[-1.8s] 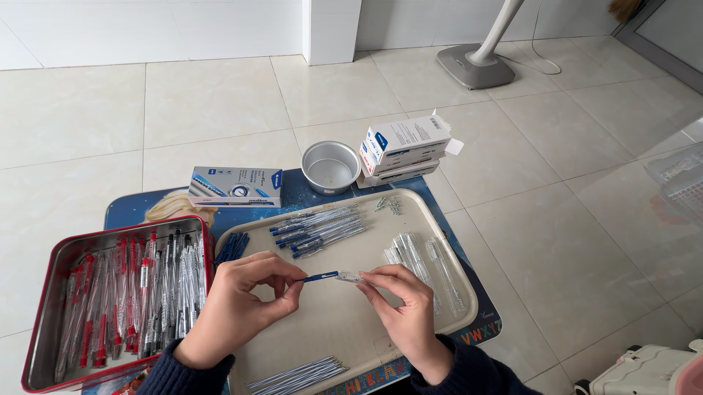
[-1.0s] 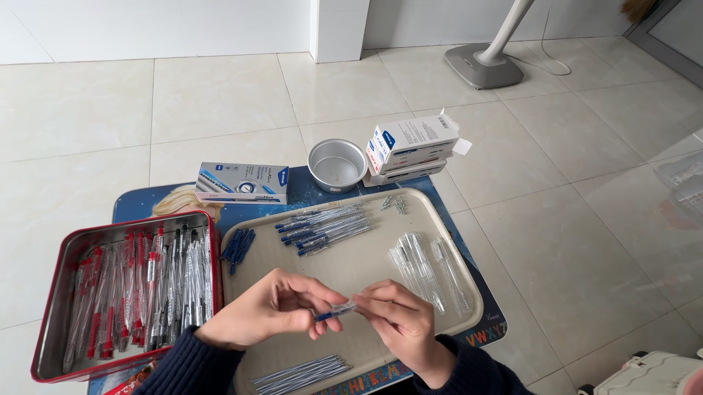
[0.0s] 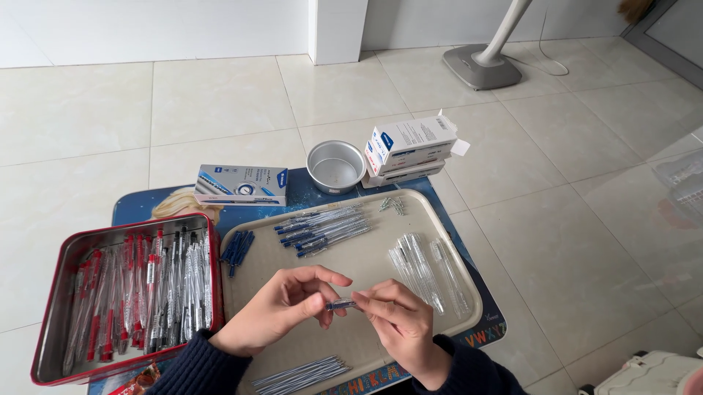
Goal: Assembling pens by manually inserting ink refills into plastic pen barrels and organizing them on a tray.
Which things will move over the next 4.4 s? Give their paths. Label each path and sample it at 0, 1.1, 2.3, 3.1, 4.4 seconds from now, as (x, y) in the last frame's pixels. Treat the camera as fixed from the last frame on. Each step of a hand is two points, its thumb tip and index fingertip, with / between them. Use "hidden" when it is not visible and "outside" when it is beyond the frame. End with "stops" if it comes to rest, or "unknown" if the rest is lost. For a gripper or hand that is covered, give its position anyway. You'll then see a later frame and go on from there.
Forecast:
clear pen barrel: (360, 304) (335, 246) stops
blue pen top with clip: (338, 305) (310, 260) stops
thin ink refill: hidden hidden (304, 335) (306, 332) (331, 332)
small metal spring: hidden hidden hidden (405, 211) (373, 312)
left hand: (325, 299)/(348, 285) (246, 262)/(251, 262) (314, 330)/(302, 338) (320, 320)/(305, 329) (345, 335)/(346, 344)
right hand: (362, 303)/(355, 294) (366, 289)/(370, 268) (412, 205)/(412, 211) (415, 211)/(410, 205) (380, 308)/(376, 306)

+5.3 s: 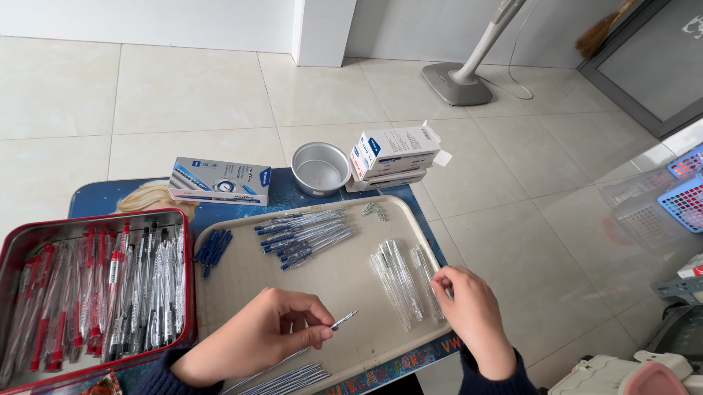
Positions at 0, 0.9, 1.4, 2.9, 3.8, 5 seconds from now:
thin ink refill: (313, 336) (313, 327) (343, 303) (360, 275) (444, 266) (371, 273)
clear pen barrel: (432, 279) (383, 275) (370, 281) (362, 276) (446, 266) (374, 273)
blue pen top with clip: hidden hidden hidden (319, 285) (388, 303) (333, 279)
left hand: (334, 333)/(329, 340) (329, 324)/(324, 337) (328, 319)/(327, 322) (271, 273)/(281, 273) (379, 329)/(378, 335) (311, 288)/(317, 289)
right hand: (433, 284)/(436, 288) (381, 274)/(373, 281) (364, 283)/(356, 288) (358, 276)/(350, 272) (447, 266)/(440, 259) (365, 274)/(359, 269)

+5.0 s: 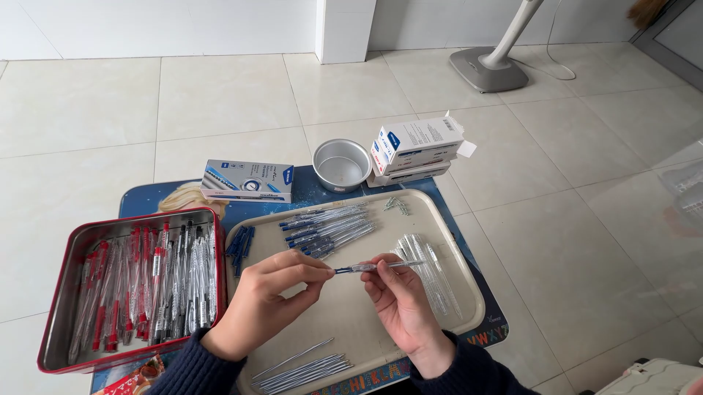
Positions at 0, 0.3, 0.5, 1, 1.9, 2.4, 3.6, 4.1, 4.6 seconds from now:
thin ink refill: (387, 266) (381, 270) (379, 271) (384, 274) (379, 285) (381, 285) (343, 245) stops
clear pen barrel: (388, 266) (383, 270) (380, 270) (384, 274) (379, 285) (381, 285) (343, 245) stops
blue pen top with clip: (344, 270) (350, 276) (342, 280) (351, 285) (348, 294) (348, 294) (320, 257) stops
left hand: (323, 279)/(329, 280) (332, 291)/(341, 283) (327, 285)/(340, 261) (336, 291)/(347, 281) (335, 293)/(346, 286) (336, 300)/(348, 284) (310, 252)/(311, 245) (305, 270)/(298, 276) (312, 342)/(308, 345)
right hand: (381, 266)/(374, 261) (376, 272)/(369, 269) (379, 272)/(372, 267) (371, 277)/(365, 275) (367, 288)/(357, 283) (366, 291)/(356, 285) (363, 284)/(346, 263) (365, 282)/(354, 263) (366, 295)/(359, 287)

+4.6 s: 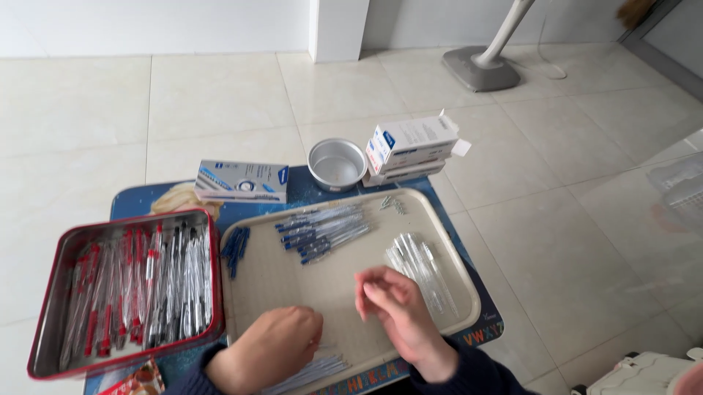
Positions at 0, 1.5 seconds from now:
left hand: (309, 340)/(306, 343) (341, 312)/(338, 312)
right hand: (364, 292)/(356, 285) (393, 277)/(385, 262)

